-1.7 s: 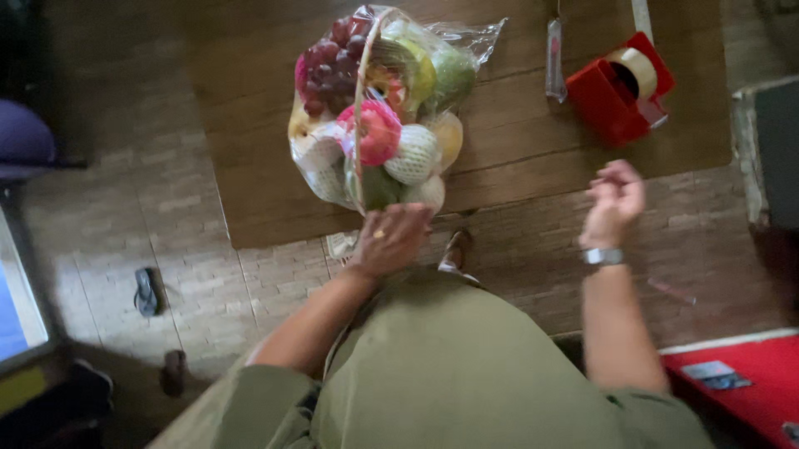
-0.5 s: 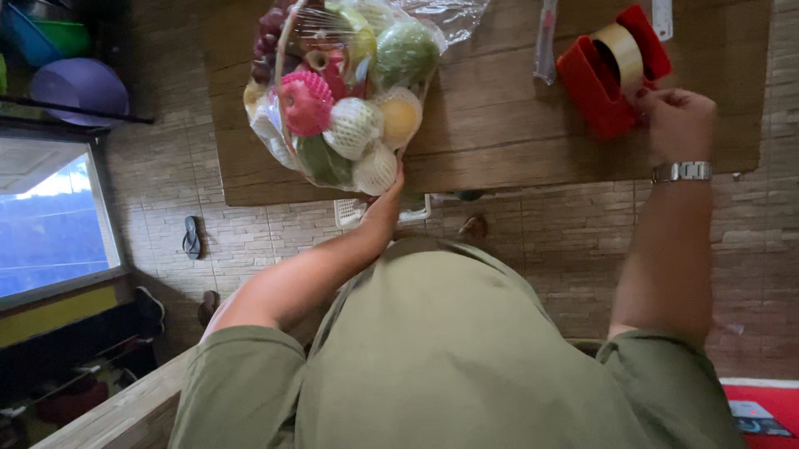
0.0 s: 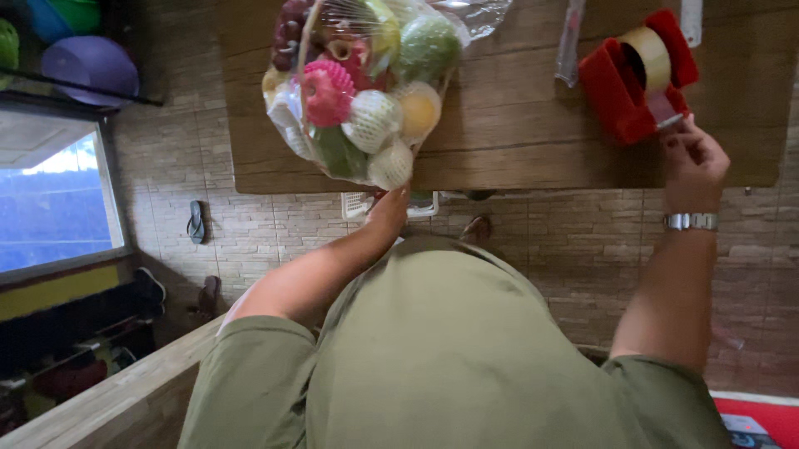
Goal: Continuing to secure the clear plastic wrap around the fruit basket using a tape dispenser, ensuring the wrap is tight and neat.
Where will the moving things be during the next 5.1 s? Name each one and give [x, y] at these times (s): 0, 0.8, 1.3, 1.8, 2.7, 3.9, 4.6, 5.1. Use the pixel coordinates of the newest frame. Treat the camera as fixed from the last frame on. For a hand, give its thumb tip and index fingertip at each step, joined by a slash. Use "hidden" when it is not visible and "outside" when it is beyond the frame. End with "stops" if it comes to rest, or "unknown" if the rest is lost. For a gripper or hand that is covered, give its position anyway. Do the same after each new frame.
plastic-wrapped fruit basket: [360, 90] [342, 93] [334, 92] [313, 92] [313, 92] [319, 90] [306, 93] [298, 95]
strip of clear tape: [664, 112] [427, 159] [397, 163] [370, 195] [341, 195] [362, 193] [334, 194] [282, 184]
left hand: [397, 218]/[403, 199] [361, 218]/[369, 210] [397, 204]/[400, 192] [360, 226]/[362, 205] [289, 195]/[283, 191] [312, 168]/[305, 174] [295, 183]/[287, 186] [290, 186]/[282, 189]
right hand: [670, 137]/[673, 138] [407, 177]/[461, 135] [387, 165]/[430, 135] [375, 198]/[370, 184] [392, 188]/[407, 150] [411, 189]/[409, 172] [379, 191]/[372, 174] [275, 167]/[277, 173]

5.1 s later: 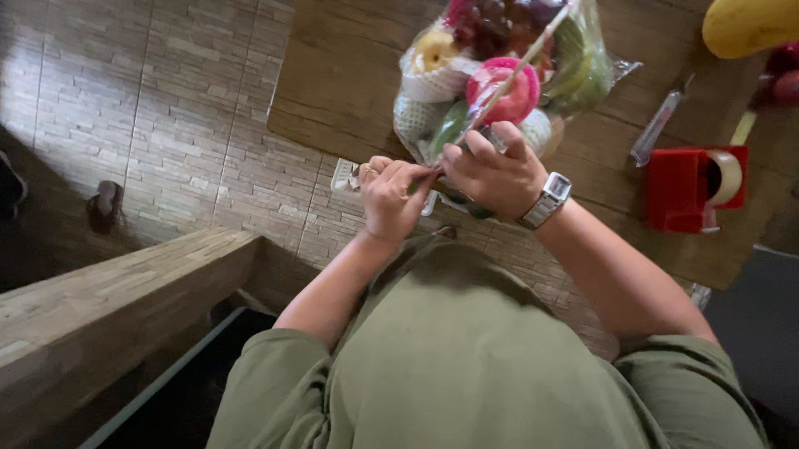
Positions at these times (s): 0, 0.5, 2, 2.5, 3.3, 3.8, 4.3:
plastic-wrapped fruit basket: [502, 90] [492, 86] [485, 83] [491, 83] [509, 91] [511, 96] [520, 91]
strip of clear tape: [439, 172] [426, 162] [425, 168] [426, 171] hidden hidden hidden
left hand: [434, 174]/[431, 176] [427, 165]/[422, 159] [439, 165]/[425, 168] [424, 168]/[413, 179] [444, 170]/[440, 171] stops
right hand: [451, 156]/[449, 162] [447, 148]/[442, 154] [442, 142]/[441, 151] [445, 153]/[443, 157] [721, 240]/[716, 236] [707, 224]/[701, 227] [712, 240]/[720, 242]

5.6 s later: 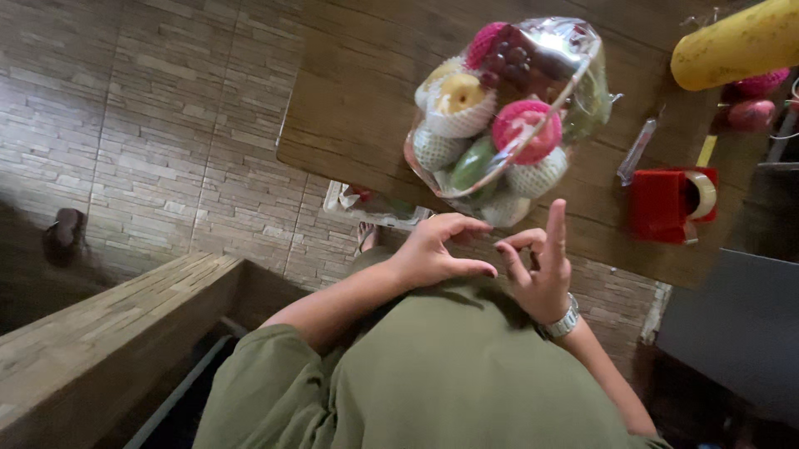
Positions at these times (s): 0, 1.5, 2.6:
plastic-wrapped fruit basket: [509, 118] [487, 92] [511, 98]
strip of clear tape: [494, 237] [474, 189] [498, 207]
left hand: [491, 270]/[489, 232] [449, 182]/[454, 171] [480, 171]/[507, 173]
right hand: [502, 246]/[567, 204] [496, 191]/[544, 174] [487, 206]/[501, 226]

